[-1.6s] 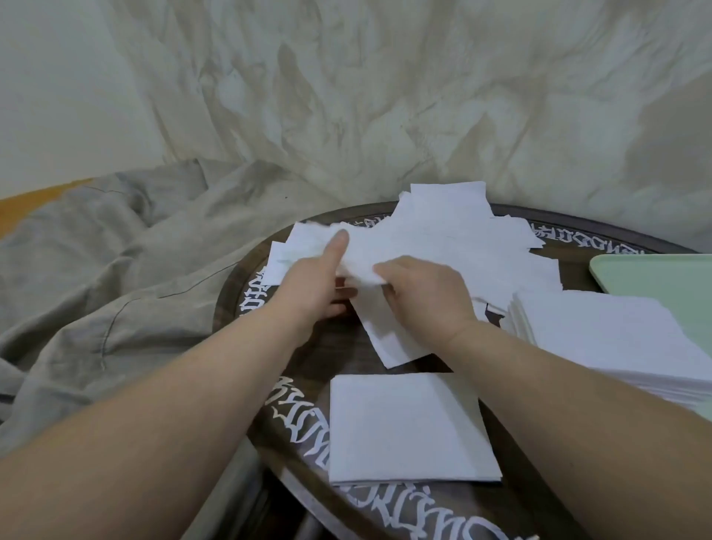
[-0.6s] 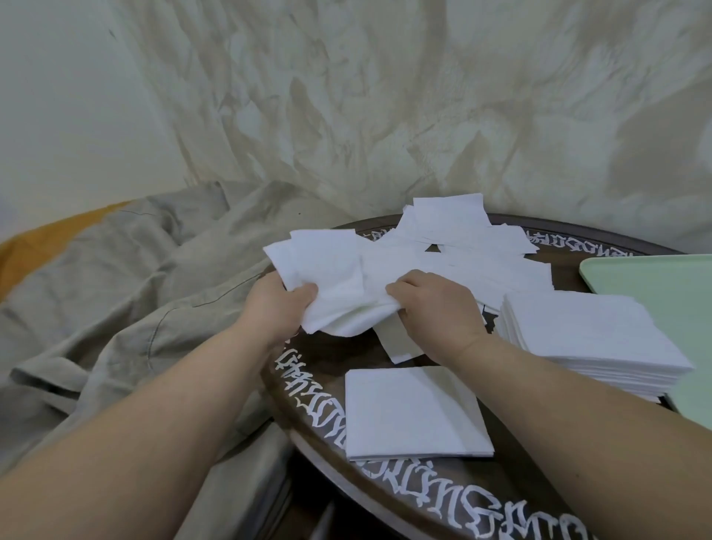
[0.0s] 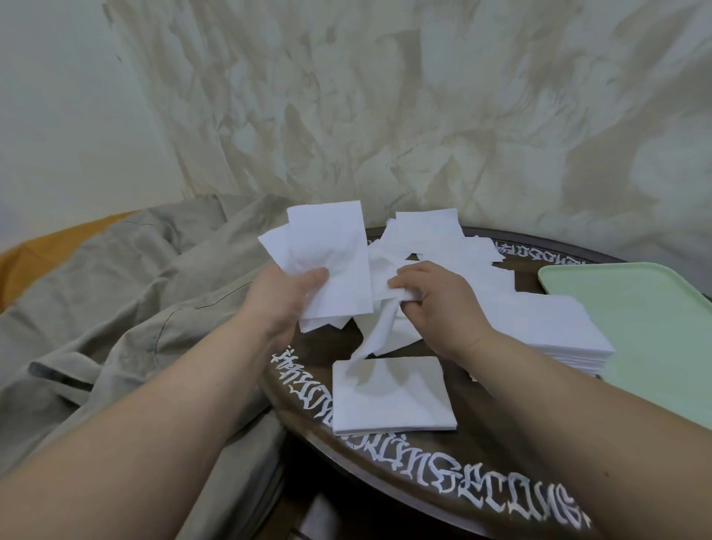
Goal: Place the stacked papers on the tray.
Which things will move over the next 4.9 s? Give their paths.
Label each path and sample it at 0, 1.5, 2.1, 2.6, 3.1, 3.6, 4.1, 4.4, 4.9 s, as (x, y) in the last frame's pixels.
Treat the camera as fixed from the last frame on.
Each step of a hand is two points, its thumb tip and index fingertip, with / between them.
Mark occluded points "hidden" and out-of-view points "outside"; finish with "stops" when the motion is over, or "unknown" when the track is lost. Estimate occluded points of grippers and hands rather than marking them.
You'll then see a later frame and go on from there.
bunch of white paper napkins: (328, 265) (365, 362) (369, 345) (352, 355) (368, 341) (361, 332) (354, 331) (355, 318) (307, 298)
left hand: (327, 273)/(323, 257) (351, 349)/(352, 338) (353, 333)/(348, 326) (334, 318)/(340, 327) (348, 334)/(348, 315) (331, 324)/(337, 317) (330, 322)/(336, 315) (317, 312)/(328, 321) (291, 305)/(304, 299)
right hand: (406, 296)/(389, 283) (417, 360)/(406, 368) (440, 341)/(423, 338) (419, 368)/(399, 362) (442, 328)/(432, 326) (430, 351)/(428, 340) (430, 344)/(419, 356) (440, 344)/(443, 328) (452, 347)/(461, 337)

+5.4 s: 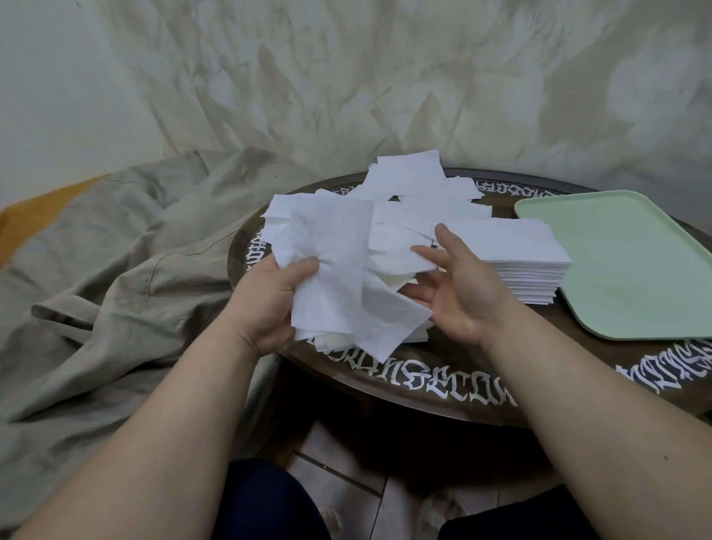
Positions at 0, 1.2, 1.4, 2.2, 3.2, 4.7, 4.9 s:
bunch of white paper napkins: (334, 273) (257, 243) (257, 241) (337, 248) (334, 270) (381, 325) (378, 322)
left hand: (317, 263)/(328, 247) (253, 265)/(253, 248) (253, 260)/(254, 246) (324, 246)/(335, 227) (308, 254)/(309, 266) (343, 334)/(321, 312) (335, 333)/(318, 314)
right hand: (429, 228)/(399, 250) (426, 297)/(424, 279) (434, 286)/(427, 273) (419, 243)/(401, 270) (422, 246)/(429, 249) (428, 335)/(439, 328) (427, 330)/(434, 327)

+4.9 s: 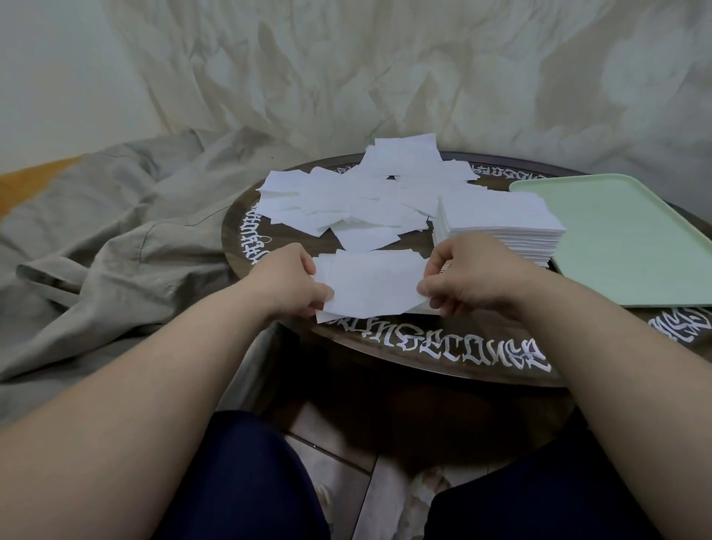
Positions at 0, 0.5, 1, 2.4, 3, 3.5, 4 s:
left hand: (329, 294)/(313, 276) (335, 284)/(328, 274) (348, 309)/(348, 286) (332, 300)/(334, 279) (325, 300)/(323, 297) (339, 315)/(330, 298) (326, 294)/(323, 292)
right hand: (422, 290)/(428, 286) (435, 274)/(430, 269) (426, 286)/(424, 281) (420, 289)/(416, 272) (415, 283)/(415, 283) (417, 285)/(413, 288) (407, 294)/(407, 282)

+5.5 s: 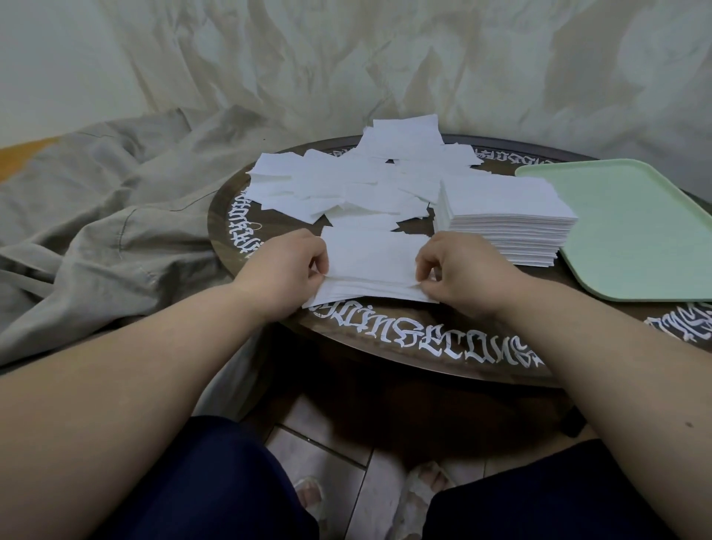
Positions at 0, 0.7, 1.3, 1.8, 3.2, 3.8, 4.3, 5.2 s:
left hand: (316, 273)/(321, 274) (315, 279)/(324, 273) (320, 279)/(326, 273) (324, 277)/(330, 268) (334, 289)/(335, 270) (328, 267)/(332, 262) (319, 283)/(321, 277) (328, 293)/(325, 284)
right hand: (423, 279)/(419, 282) (423, 289)/(422, 294) (416, 295)/(415, 289) (395, 296)/(406, 284) (399, 310)/(405, 284) (425, 255)/(420, 257) (421, 268)/(415, 265) (402, 296)/(412, 283)

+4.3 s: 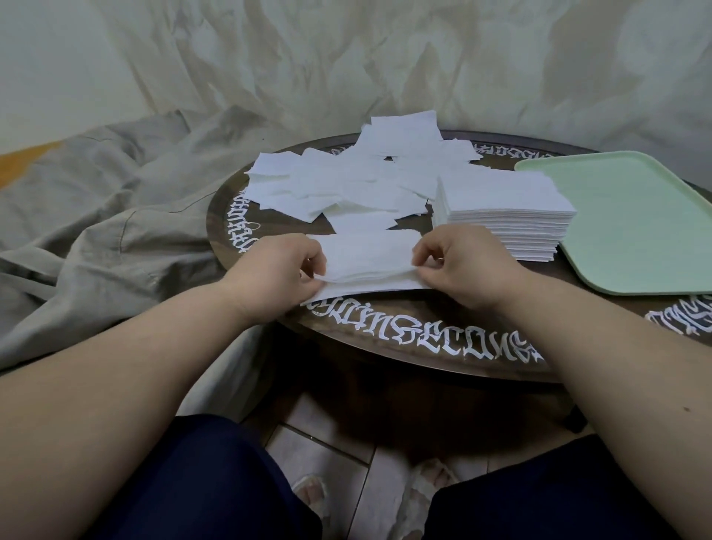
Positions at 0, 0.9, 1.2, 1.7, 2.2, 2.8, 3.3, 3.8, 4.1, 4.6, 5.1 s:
bunch of white paper napkins: (368, 255) (366, 260) (366, 256) (368, 225) (355, 257) (356, 260) (356, 259) (356, 258) (357, 250) (354, 220) (355, 236)
left hand: (316, 282)/(319, 275) (326, 292)/(322, 282) (323, 280)/(319, 275) (319, 230)/(327, 228) (314, 294)/(309, 280) (319, 306)/(299, 285) (326, 297)/(301, 283) (321, 290)/(310, 279) (307, 268)/(312, 259) (303, 226)/(319, 216) (309, 254)/(312, 246)
right hand: (418, 265)/(413, 262) (400, 293)/(410, 280) (410, 274)/(410, 271) (427, 225)/(423, 223) (407, 251)/(398, 248) (403, 277)/(407, 260) (396, 272)/(407, 263) (391, 270)/(396, 263) (393, 266)/(392, 250) (407, 217)/(402, 211) (406, 235)/(402, 232)

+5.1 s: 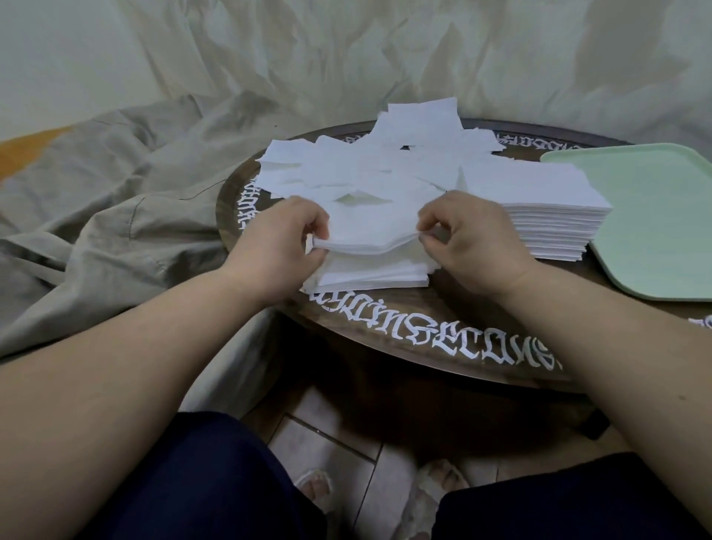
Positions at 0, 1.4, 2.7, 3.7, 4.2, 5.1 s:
bunch of white paper napkins: (369, 228) (377, 245) (374, 243) (376, 165) (367, 222) (363, 236)
left hand: (321, 247)/(324, 239) (338, 291)/(334, 260) (324, 273)/(327, 265) (312, 178)/(322, 163) (313, 232)/(311, 229) (320, 250)/(317, 248)
right hand: (423, 229)/(419, 226) (428, 254)/(427, 258) (420, 258)/(410, 234) (436, 181)/(429, 171) (418, 231)/(413, 223) (384, 264)/(396, 241)

